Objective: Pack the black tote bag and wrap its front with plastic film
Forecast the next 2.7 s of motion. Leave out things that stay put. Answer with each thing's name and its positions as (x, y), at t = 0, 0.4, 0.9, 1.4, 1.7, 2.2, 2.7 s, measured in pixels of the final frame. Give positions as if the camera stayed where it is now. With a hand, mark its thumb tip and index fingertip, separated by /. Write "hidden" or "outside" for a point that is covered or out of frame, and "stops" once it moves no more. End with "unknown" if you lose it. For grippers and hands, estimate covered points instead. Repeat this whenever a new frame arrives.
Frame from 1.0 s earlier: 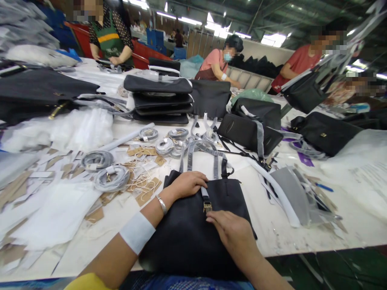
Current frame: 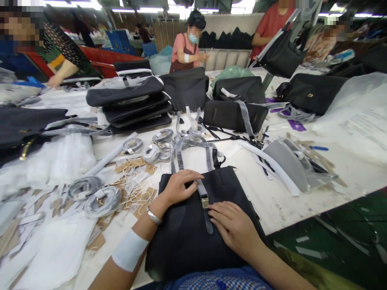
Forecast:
black tote bag: (200, 224) (200, 224) (208, 221) (214, 222) (222, 209) (223, 207) (297, 149)
left hand: (197, 182)/(205, 179) (202, 212)/(204, 191) (165, 213)/(153, 196) (166, 212)/(159, 198) (171, 201)/(163, 186) (171, 202)/(164, 191) (198, 171)/(193, 156)
right hand: (216, 221)/(208, 214) (236, 211)/(233, 194) (243, 205)/(246, 187) (250, 203)/(238, 193) (263, 188)/(250, 175) (259, 187)/(248, 174) (368, 37)/(313, 67)

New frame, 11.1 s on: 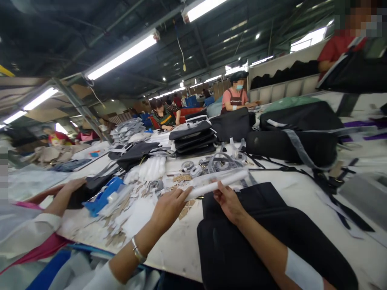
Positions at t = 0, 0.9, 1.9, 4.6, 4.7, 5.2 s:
white foam roll: (215, 184) (210, 195) (180, 206) (181, 221) (182, 220) (188, 214)
translucent plastic film strip: (218, 183) (216, 191) (215, 185) (210, 195) (210, 195) (218, 193)
left hand: (184, 200)/(189, 187) (193, 207)/(190, 214) (149, 225)/(142, 237) (148, 243)/(147, 255) (151, 243)/(149, 255) (154, 236)/(152, 244)
right hand: (221, 181)/(216, 180) (227, 176)/(226, 176) (244, 168)/(242, 168) (219, 184)/(215, 182) (218, 185)/(215, 183) (237, 171)/(237, 172)

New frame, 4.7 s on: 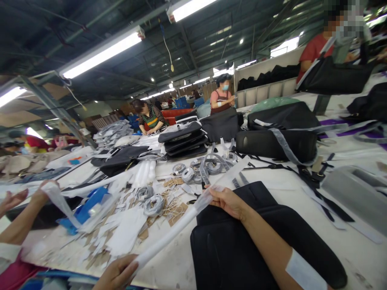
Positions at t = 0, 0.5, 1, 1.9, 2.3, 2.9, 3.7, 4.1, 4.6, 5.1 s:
black tote bag: (254, 242) (254, 242) (254, 242) (254, 242) (254, 242) (246, 232) (245, 234) (249, 235) (251, 234) (253, 246)
white foam roll: (174, 230) (180, 222) (185, 210) (208, 212) (218, 210) (225, 215) (235, 222) (240, 220) (239, 221) hidden
translucent plastic film strip: (203, 200) (210, 196) (215, 188) (225, 206) (216, 209) (227, 216) (243, 228) (245, 223) (239, 220) hidden
left hand: (139, 261)/(138, 274) (143, 252)/(141, 261) (227, 234)/(229, 223) (230, 236)/(229, 221) (234, 233)/(224, 217) (205, 240)/(205, 221) (203, 233)/(209, 230) (206, 227)/(211, 231) (196, 246)/(199, 229) (203, 226)/(201, 233)
right hand: (210, 189)/(207, 187) (228, 173)/(229, 173) (241, 167)/(241, 169) (240, 208)/(238, 199) (241, 205)/(242, 206) (250, 196)/(251, 210) (276, 203)/(270, 208) (278, 208)/(282, 220) (311, 220)/(298, 215) (293, 221)/(294, 214)

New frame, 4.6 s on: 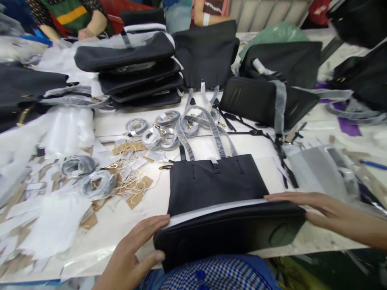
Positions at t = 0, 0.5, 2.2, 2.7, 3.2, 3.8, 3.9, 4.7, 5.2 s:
black tote bag: (224, 211) (223, 217) (236, 204) (243, 227) (205, 222) (211, 225) stops
translucent plastic film strip: (218, 208) hidden hidden hidden (53, 219) (46, 238) (45, 242) (35, 270) (181, 249)
left hand: (163, 254)/(168, 222) (173, 212)/(169, 213) (247, 223)/(242, 193) (230, 228)/(232, 184) (183, 227)/(191, 208) (135, 251)/(151, 240) (132, 239)/(151, 232) (107, 226)/(109, 221) (197, 225)/(204, 212)
right hand: (294, 211)/(274, 195) (267, 201)/(265, 189) (242, 233)/(247, 219) (301, 284)/(299, 199) (199, 233)/(184, 211) (196, 230)/(182, 216) (196, 230)/(182, 217) (197, 231)/(183, 219) (197, 237)/(186, 219)

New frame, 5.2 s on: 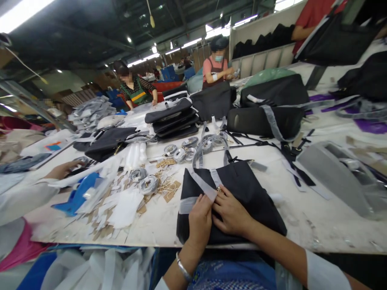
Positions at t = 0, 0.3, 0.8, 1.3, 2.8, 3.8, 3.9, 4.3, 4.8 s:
translucent plastic film strip: (197, 197) (199, 203) (230, 196) (225, 199) (217, 198) (211, 203) (212, 203) (213, 202) (220, 203)
left hand: (211, 203)/(215, 195) (215, 209)/(221, 193) (227, 212)/(231, 197) (227, 213)/(229, 197) (219, 208)/(231, 202) (218, 210)/(233, 202) (217, 210)/(232, 202) (231, 215)/(236, 202) (232, 215)/(240, 203)
right hand: (213, 216)/(203, 202) (217, 211)/(208, 205) (292, 218)/(285, 213) (277, 191)/(277, 201) (263, 206)/(267, 207) (265, 189)/(267, 191) (269, 190)/(269, 194) (265, 185)/(266, 191) (286, 206)/(282, 209)

